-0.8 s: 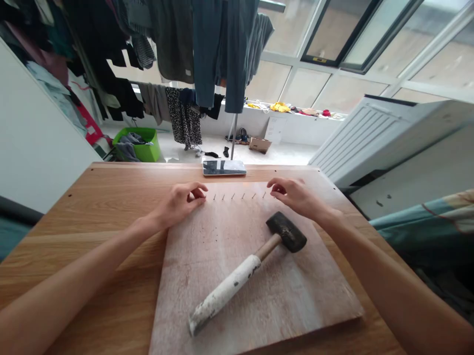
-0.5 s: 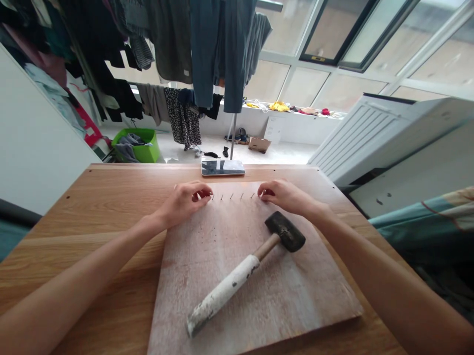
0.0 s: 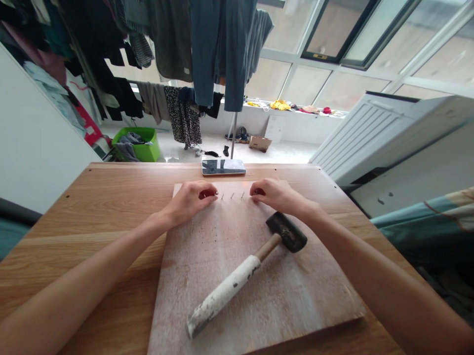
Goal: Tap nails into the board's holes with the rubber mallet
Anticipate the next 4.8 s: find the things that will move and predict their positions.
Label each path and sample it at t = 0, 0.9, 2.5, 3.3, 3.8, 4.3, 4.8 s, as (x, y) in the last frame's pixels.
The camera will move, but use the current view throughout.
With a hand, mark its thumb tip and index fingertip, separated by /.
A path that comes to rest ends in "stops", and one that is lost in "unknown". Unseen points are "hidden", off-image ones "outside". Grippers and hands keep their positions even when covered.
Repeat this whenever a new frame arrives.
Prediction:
rubber mallet with white handle: (253, 262) (253, 262) (253, 262) (253, 262) (253, 262) (264, 259) (306, 269)
square plywood board: (244, 258) (244, 258) (211, 267) (123, 272) (242, 254) (251, 251) (251, 251)
left hand: (217, 197)/(217, 197) (234, 195)/(237, 197) (118, 292)/(137, 280) unknown
right hand: (254, 196)/(252, 200) (245, 193)/(243, 196) (288, 233)/(279, 221) (230, 252)/(215, 236) (314, 234)/(300, 222) (276, 273)/(274, 286) (301, 255)/(285, 252)

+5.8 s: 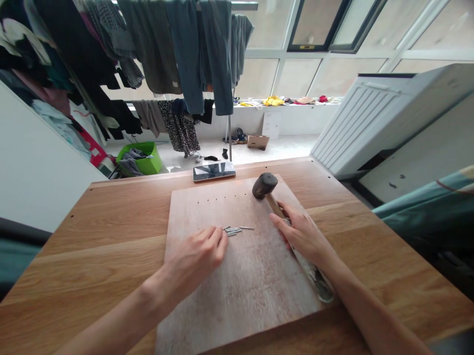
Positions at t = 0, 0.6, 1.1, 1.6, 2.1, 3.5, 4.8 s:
steel nail: hidden hidden hidden hidden (241, 212) (267, 185) (265, 188)
left hand: (213, 243)/(224, 239) (242, 245)/(257, 236) (243, 239)/(241, 243) (241, 229)/(238, 237) (241, 212)/(244, 214) (264, 191)/(272, 185) (264, 189)/(268, 190)
right hand: (272, 214)/(268, 202) (271, 213)/(268, 204) (270, 214)/(269, 204) (270, 213)/(268, 204) (274, 209)/(269, 206) (285, 203)/(279, 197) (284, 207)/(281, 193)

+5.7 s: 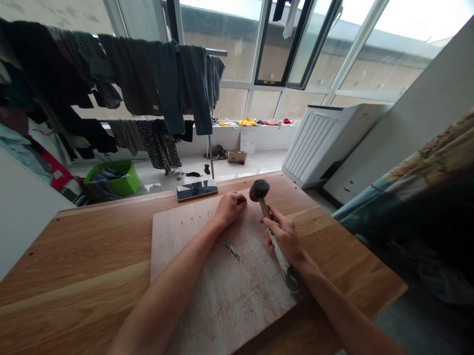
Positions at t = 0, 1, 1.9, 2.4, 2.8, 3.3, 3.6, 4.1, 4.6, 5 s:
rubber mallet with white handle: (272, 230) (272, 234) (272, 232) (263, 232) (261, 232) (270, 229) (272, 227) (271, 226) (251, 227) (252, 228)
left hand: (244, 203)/(247, 203) (234, 242)/(228, 238) (234, 202)/(238, 200) (236, 203)/(238, 198) (234, 204)/(238, 197) (233, 212)/(235, 205) (221, 245)/(219, 246) (224, 207)/(228, 204) stops
right hand: (262, 217)/(258, 208) (261, 219)/(257, 213) (262, 217)/(258, 212) (255, 226)/(249, 213) (252, 226)/(247, 209) (262, 218)/(257, 205) (264, 218)/(259, 206) (264, 216)/(259, 203) (244, 218)/(240, 203) (244, 221)/(241, 204)

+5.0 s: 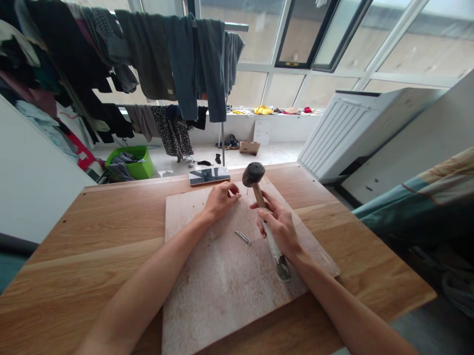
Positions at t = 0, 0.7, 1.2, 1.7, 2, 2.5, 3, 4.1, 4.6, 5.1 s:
steel nail: hidden hidden hidden hidden (243, 230) (236, 219) (229, 193) stops
steel nail: hidden hidden hidden hidden hidden (238, 230) (238, 230) (238, 230) (243, 229) (218, 194)
left hand: (239, 195)/(239, 194) (239, 194)/(239, 196) (237, 196)/(237, 196) (240, 241)/(241, 243) (235, 232)/(238, 233) (234, 223)/(248, 222) (227, 194)/(231, 193) (229, 198)/(226, 191) (240, 230)/(238, 231) (217, 191)/(219, 192)
right hand: (258, 208)/(255, 191) (255, 212)/(252, 194) (253, 214)/(249, 197) (256, 210)/(252, 194) (258, 210)/(253, 194) (259, 210)/(255, 192) (257, 211)/(253, 193) (252, 216)/(247, 196) (258, 210)/(255, 192) (257, 212)/(254, 194)

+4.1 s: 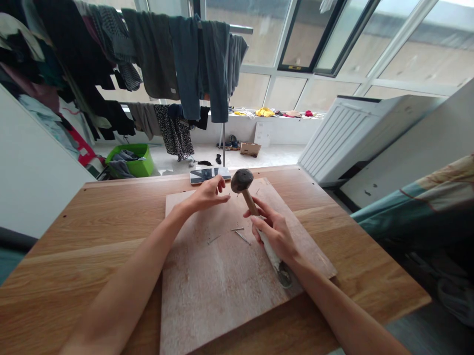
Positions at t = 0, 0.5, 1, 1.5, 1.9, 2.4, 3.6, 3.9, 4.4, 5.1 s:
rubber mallet with white handle: (258, 223) (265, 218) (263, 220) (251, 218) (246, 227) (244, 229) (257, 220) (257, 220) (257, 220) (253, 220)
steel nail: (237, 230) (242, 229) (218, 194) (218, 196) stops
steel nail: (242, 237) (242, 237) (242, 237) (242, 237) (242, 237) (242, 237) (242, 237) (243, 237) (213, 204) (210, 198)
left hand: (229, 197)/(226, 191) (240, 229)/(237, 231) (218, 191)/(219, 191) (218, 195)/(221, 195) (219, 198)/(222, 189) (214, 199)/(220, 192) (227, 236)/(233, 228) (235, 241)/(237, 241) (212, 206)/(223, 199) (209, 200)/(211, 200)
right hand: (251, 216)/(247, 197) (258, 210)/(255, 193) (257, 212)/(254, 194) (243, 210)/(241, 191) (241, 218)/(234, 199) (238, 221)/(230, 202) (252, 210)/(248, 194) (253, 210)/(249, 192) (253, 210)/(248, 195) (249, 210)/(244, 193)

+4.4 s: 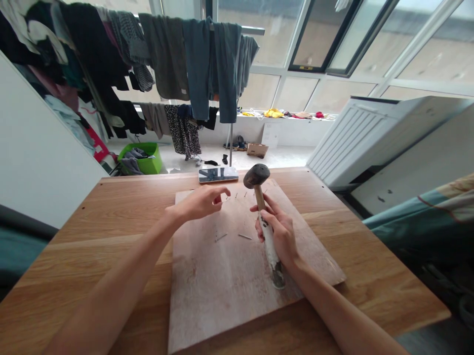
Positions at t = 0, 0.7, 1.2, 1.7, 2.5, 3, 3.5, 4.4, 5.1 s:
rubber mallet with white handle: (265, 220) (261, 220) (244, 223) (244, 227) (244, 228) (246, 225) (265, 215) (262, 217) (259, 218)
steel nail: (245, 237) (245, 237) hidden hidden hidden hidden (250, 232) (206, 199) (208, 199)
left hand: (220, 204)/(230, 198) (217, 199)/(219, 199) (218, 200)/(222, 196) (218, 200)/(221, 193) (216, 201)/(219, 195) (220, 200)/(220, 190) (243, 234)/(247, 234) (202, 202)/(205, 206) (206, 200)/(209, 204)
right hand: (261, 210)/(256, 195) (258, 210)/(253, 192) (239, 214)/(235, 195) (238, 217)/(233, 197) (236, 218)/(230, 200) (241, 215)/(237, 196) (263, 204)/(257, 196) (260, 206)/(256, 193) (256, 207)/(252, 193)

